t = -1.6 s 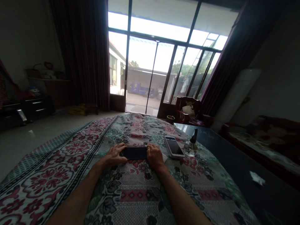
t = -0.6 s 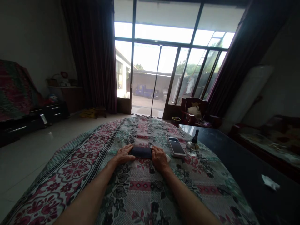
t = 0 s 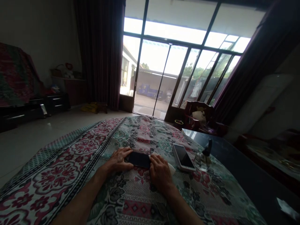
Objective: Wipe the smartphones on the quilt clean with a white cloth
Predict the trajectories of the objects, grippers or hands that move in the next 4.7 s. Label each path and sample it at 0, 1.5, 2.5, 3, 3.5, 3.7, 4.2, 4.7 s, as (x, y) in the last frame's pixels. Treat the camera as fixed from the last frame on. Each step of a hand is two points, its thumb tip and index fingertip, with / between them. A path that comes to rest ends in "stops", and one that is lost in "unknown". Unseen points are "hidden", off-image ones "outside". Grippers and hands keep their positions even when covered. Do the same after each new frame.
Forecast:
white cloth: (171, 169) (153, 167) (164, 174) (157, 173) (169, 176) (158, 175) (166, 175) (176, 180)
right hand: (152, 164)/(148, 157) (134, 171)/(129, 166) (144, 165)/(143, 158) (137, 165)/(136, 160) (149, 164)/(148, 158) (137, 168)/(137, 160) (145, 163)/(143, 159) (155, 167)/(152, 160)

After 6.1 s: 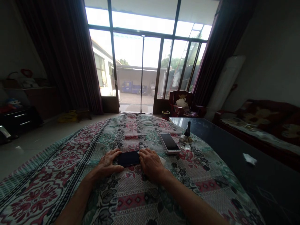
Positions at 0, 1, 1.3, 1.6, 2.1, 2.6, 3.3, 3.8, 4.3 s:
white cloth: (162, 161) (163, 164) (158, 163) (157, 164) (156, 163) (143, 162) (142, 160) (163, 159) (162, 160)
right hand: (140, 158)/(137, 154) (142, 157)/(138, 156) (136, 160)/(134, 158) (136, 166)/(132, 164) (135, 168)/(131, 167) (120, 167)/(120, 168) (120, 162)/(118, 161) (143, 149)/(141, 150) (142, 153)/(140, 153)

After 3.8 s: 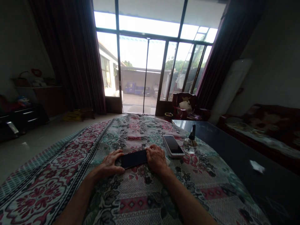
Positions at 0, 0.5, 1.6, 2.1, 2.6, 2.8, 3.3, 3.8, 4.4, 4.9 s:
dark blue smartphone: (135, 159) (132, 160) (129, 161) (129, 161) (129, 161) (129, 161) (130, 161) (130, 161) (131, 160) (132, 159)
white cloth: (166, 162) (165, 163) (165, 167) (149, 166) (156, 164) (160, 164) (139, 165) (143, 166) (138, 170) (138, 165)
left hand: (123, 170)/(125, 155) (121, 170)/(121, 155) (114, 172)/(116, 155) (113, 172)/(116, 154) (112, 172)/(117, 154) (112, 173)/(117, 154) (111, 173)/(117, 154) (111, 173)/(117, 154) (112, 172)/(117, 155) (113, 172)/(116, 155)
right hand: (147, 151)/(145, 151) (146, 155)/(143, 155) (146, 166)/(140, 164) (128, 174)/(123, 171) (135, 171)/(130, 170) (139, 169)/(133, 168) (118, 174)/(114, 174) (121, 174)/(117, 174) (114, 174)/(114, 172) (116, 166)/(115, 163)

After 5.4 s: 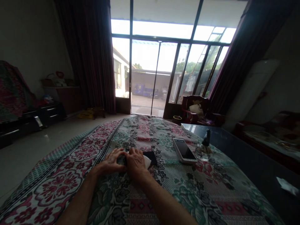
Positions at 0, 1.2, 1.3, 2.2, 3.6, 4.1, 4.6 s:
white cloth: (147, 162) (154, 166) (161, 166) (174, 169) (160, 173) stops
left hand: (124, 168)/(126, 154) (126, 168)/(127, 154) (126, 168)/(127, 154) (146, 167)/(148, 155) (139, 162)/(143, 149) stops
right hand: (125, 162)/(124, 155) (133, 165)/(132, 161) (140, 164)/(139, 160) (158, 157)/(153, 152) (155, 150)/(150, 148) stops

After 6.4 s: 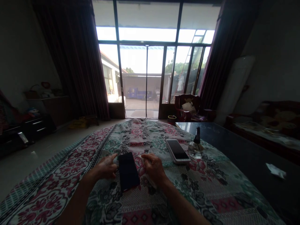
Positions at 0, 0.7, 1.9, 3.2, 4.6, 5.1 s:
dark blue smartphone: (128, 171) (135, 173) (128, 162) (125, 163) (130, 165) (122, 163)
white cloth: (150, 179) (153, 176) (150, 180) (147, 187) (147, 181) (153, 187)
left hand: (119, 165)/(118, 153) (129, 183)/(143, 160) (131, 170)/(137, 157) (129, 171)/(134, 155) (134, 174)/(139, 161) (128, 169)/(132, 158)
right hand: (146, 159)/(139, 157) (151, 155)/(146, 153) (141, 159)/(138, 158) (138, 161)/(134, 160) (143, 157)/(140, 157) (140, 176)/(136, 180)

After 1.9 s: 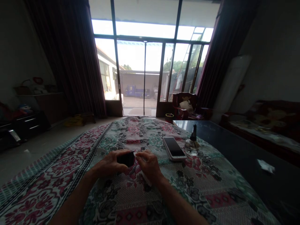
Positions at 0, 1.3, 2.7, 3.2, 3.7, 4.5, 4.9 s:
white cloth: (146, 178) (142, 184) (143, 178) (149, 184) (147, 198) stops
left hand: (126, 168)/(133, 155) (124, 169)/(130, 153) (129, 172)/(135, 159) (123, 167)/(127, 156) (126, 173)/(133, 151) (111, 154)/(112, 151) (115, 152)/(114, 149)
right hand: (137, 157)/(134, 156) (133, 159)/(130, 158) (139, 155)/(136, 155) (135, 173)/(132, 178) (134, 173)/(131, 155) (129, 183)/(130, 157) (129, 180)/(131, 157)

